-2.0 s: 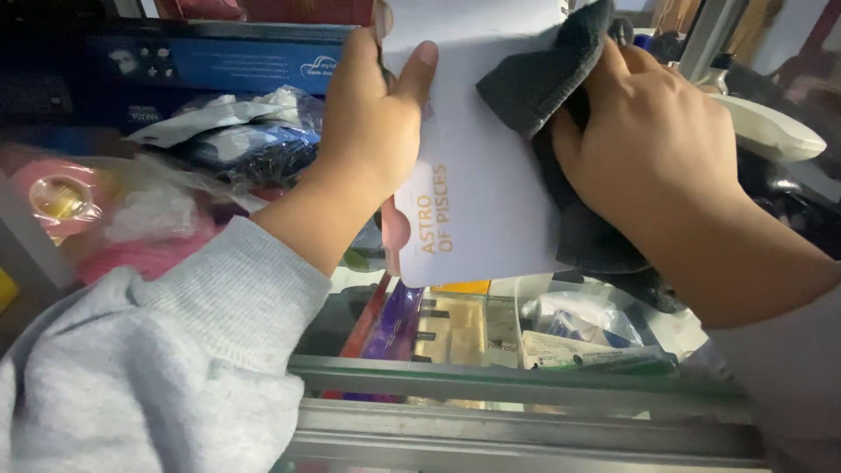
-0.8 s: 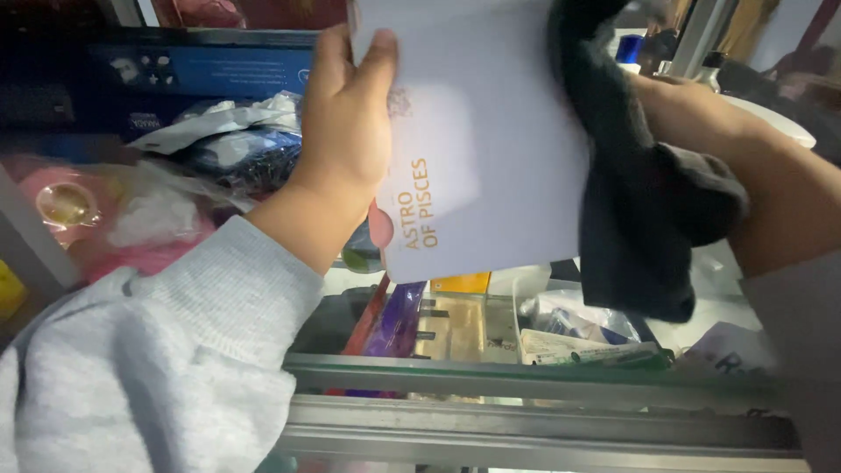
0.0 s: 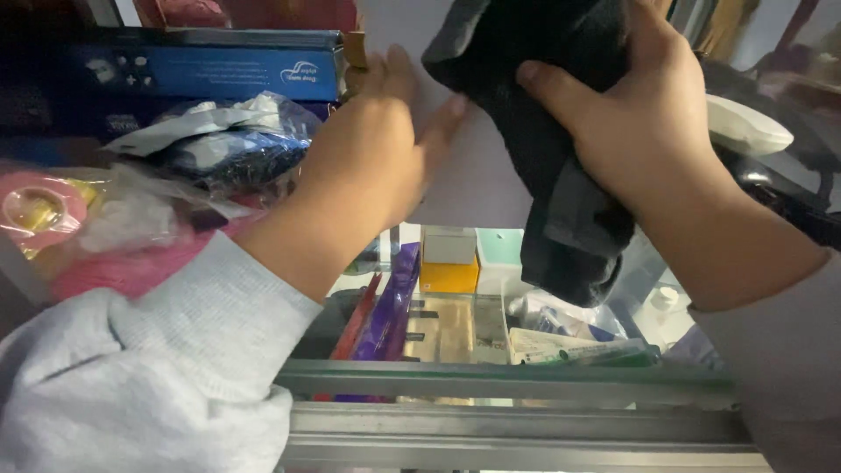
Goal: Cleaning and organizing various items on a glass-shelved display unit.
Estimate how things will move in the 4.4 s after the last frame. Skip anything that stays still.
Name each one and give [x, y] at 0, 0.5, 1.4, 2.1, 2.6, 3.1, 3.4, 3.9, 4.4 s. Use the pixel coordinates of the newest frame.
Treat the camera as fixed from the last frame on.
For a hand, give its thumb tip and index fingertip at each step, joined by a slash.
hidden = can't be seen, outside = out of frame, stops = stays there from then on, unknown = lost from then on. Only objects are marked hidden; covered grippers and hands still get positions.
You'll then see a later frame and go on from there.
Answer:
white spiral notebook: [467, 112] [449, 72] [441, 118] [449, 113] [438, 87] [476, 79] [396, 56] [520, 57] [527, 84]
dark cleaning cloth: [552, 131] [501, 141] [509, 143] [530, 131] [579, 138] [620, 145] [463, 202] [516, 208] [584, 222]
left hand: [451, 107]/[394, 54] [444, 76]/[509, 91] [402, 33]/outside [430, 61]/[407, 26] [415, 68]/[372, 6] [441, 100]/[413, 39] [380, 29]/outside [456, 94]/[414, 18] [454, 137]/[422, 25]
right hand: [538, 74]/[576, 9] [476, 157]/[493, 118] [493, 163]/[516, 117] [559, 79]/[572, 50] unknown

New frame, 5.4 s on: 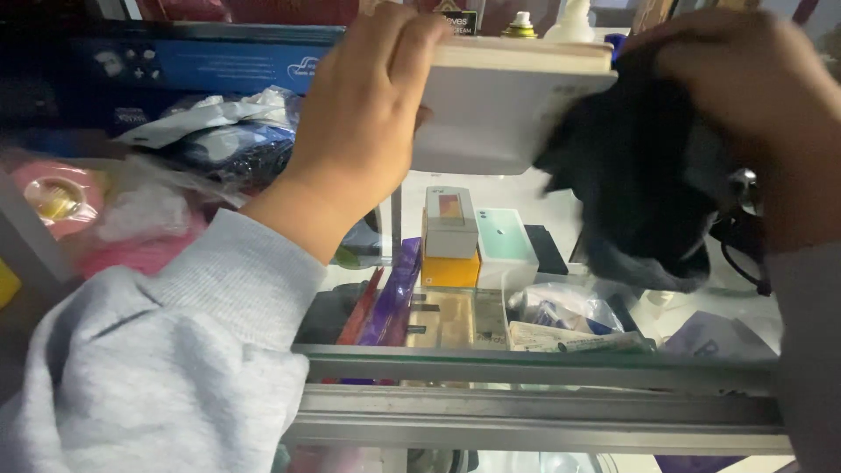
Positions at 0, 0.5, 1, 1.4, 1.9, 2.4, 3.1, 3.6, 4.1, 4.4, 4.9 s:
white spiral notebook: [499, 105] [530, 144] [501, 161] [492, 156] [475, 149] [430, 151] stops
dark cleaning cloth: [637, 171] [626, 139] [614, 106] [590, 111] [571, 134] [550, 133] [521, 196] [521, 192] [517, 191] [531, 200] [586, 114]
small black and white pouch: [188, 120] [188, 120] [188, 120] [188, 120] [188, 120] [188, 120] [188, 120] [188, 120] [146, 104] [312, 114] [425, 74]
left hand: [416, 95]/[436, 27] [454, 177]/[503, 100] [467, 215]/[462, 176] [455, 203]/[436, 179] [457, 200]/[445, 165] [283, 120]/[274, 105] [355, 181]/[370, 177] [241, 134]/[210, 122] [293, 152]/[225, 107] [309, 147]/[302, 128] [392, 87]/[386, 82]

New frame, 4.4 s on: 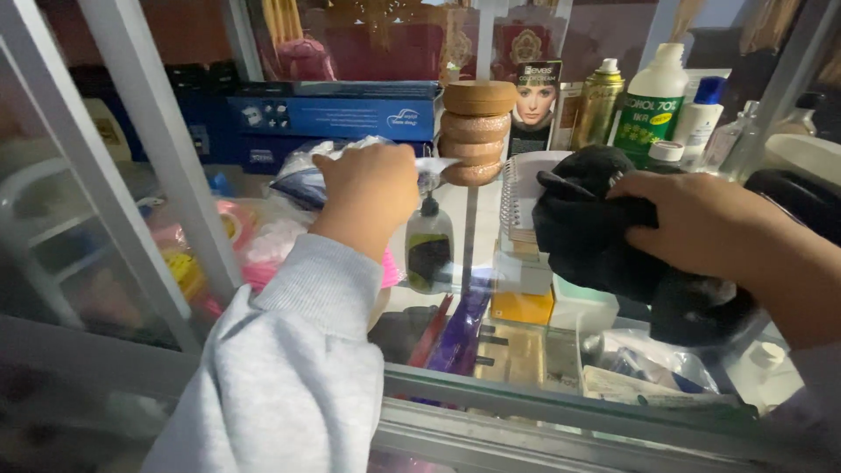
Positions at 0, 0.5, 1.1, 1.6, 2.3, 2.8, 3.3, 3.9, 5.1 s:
dark cleaning cloth: [618, 243] [680, 162] [582, 157] [609, 175] [639, 172] [612, 179] [579, 188] [703, 154] [635, 148]
small black and white pouch: [427, 168] [520, 141] [526, 223] [561, 221] [566, 216] [553, 212] [530, 210] [579, 161] [568, 163]
left hand: [407, 187]/[402, 171] [485, 137]/[478, 132] [507, 144]/[556, 162] [536, 158]/[561, 152] [553, 176]/[574, 157] [540, 163]/[560, 150] [518, 150]/[550, 154] [512, 121]/[520, 122] [552, 175]/[580, 142]
right hand: [632, 239]/[617, 196] [752, 119]/[789, 75] [550, 233]/[559, 164] [594, 189]/[627, 130] [625, 177]/[657, 116] [599, 192]/[625, 128] [563, 228]/[583, 155] [711, 127]/[761, 67] [625, 187]/[649, 112]

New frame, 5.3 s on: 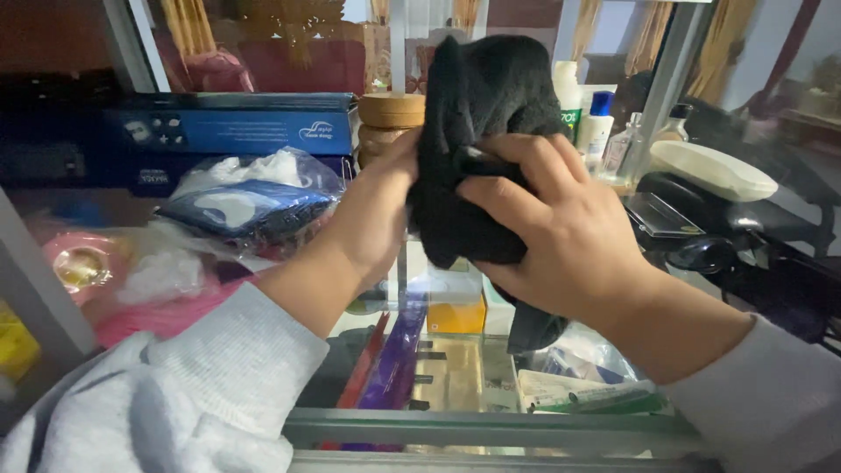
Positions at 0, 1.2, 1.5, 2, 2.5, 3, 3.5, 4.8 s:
dark cleaning cloth: [486, 158] [504, 192] [578, 196] [618, 286] [602, 343] [627, 339] [628, 339] [631, 245]
small black and white pouch: [459, 188] [451, 266] [483, 217] [448, 200] [477, 200] [491, 194] [515, 186] [483, 189]
clear bag of blue eye pad sachets: [250, 206] [250, 206] [250, 206] [250, 206] [250, 206] [250, 206] [250, 206] [307, 166]
left hand: [427, 160]/[459, 128] [433, 148]/[470, 172] [477, 212]/[496, 168] [434, 185]/[407, 161] [464, 178]/[443, 155] [465, 232]/[478, 208] [479, 262]/[508, 216] [317, 152]/[295, 154]
right hand: [486, 245]/[476, 176] [505, 228]/[499, 147] [574, 146]/[596, 98] [565, 232]/[546, 177] [512, 322]/[493, 195] [522, 305]/[531, 272] [527, 308]/[522, 277] [596, 175]/[604, 149]

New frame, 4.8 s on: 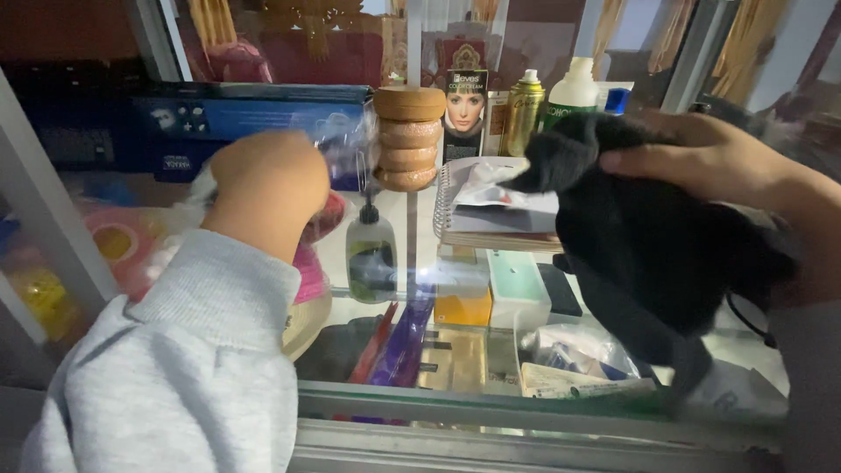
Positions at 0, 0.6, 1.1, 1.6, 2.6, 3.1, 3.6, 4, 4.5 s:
dark cleaning cloth: [644, 243] [622, 133] [593, 132] [582, 150] [614, 166] [592, 221] [560, 205] [540, 204] [520, 224]
clear bag of blue eye pad sachets: [328, 151] [466, 134] [480, 158] [502, 190] [517, 161] [499, 139] [514, 188] [476, 198] [451, 243]
left hand: [336, 142]/[314, 145] [431, 126]/[441, 128] [457, 180]/[451, 145] [508, 203]/[497, 155] [509, 183]/[478, 154] [458, 141]/[418, 81] [495, 201]/[513, 119] [503, 153]/[508, 142] [432, 117]/[489, 132]
right hand: [610, 172]/[620, 146] [654, 105]/[704, 56] [623, 148]/[687, 65] [578, 145]/[620, 65] [622, 131]/[664, 73] [586, 159]/[588, 118] [578, 125]/[590, 85] [558, 139]/[596, 91] [520, 209]/[523, 124]

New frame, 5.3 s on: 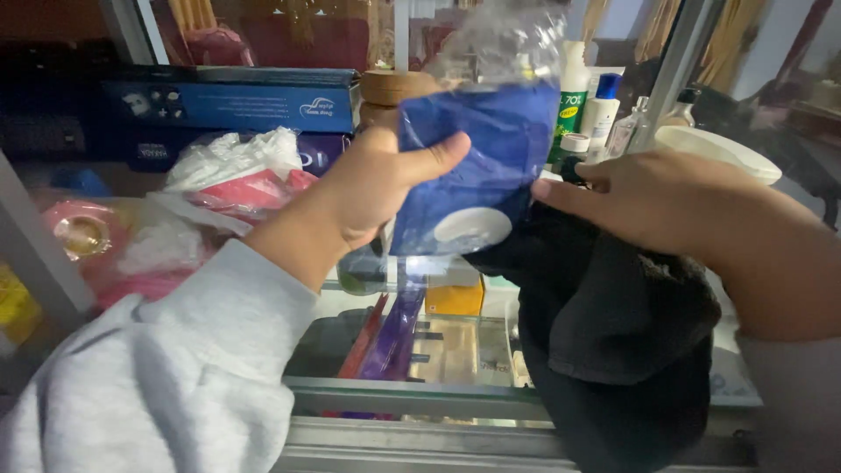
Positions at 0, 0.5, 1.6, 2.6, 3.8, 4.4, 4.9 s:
clear bag of blue eye pad sachets: [473, 164] [480, 177] [482, 193] [478, 197] [500, 213] [496, 220] [486, 193]
left hand: [458, 136]/[461, 104] [461, 179]/[479, 142] [442, 95]/[471, 119] [436, 99]/[460, 102] [447, 107]/[497, 142] [447, 138]/[433, 161] [468, 121]/[429, 96]
right hand: [540, 189]/[591, 206] [570, 123]/[551, 109] [543, 167]/[561, 156] [541, 140]/[568, 92] [576, 141]/[548, 92] [570, 166]/[589, 85] [578, 123]/[613, 23]

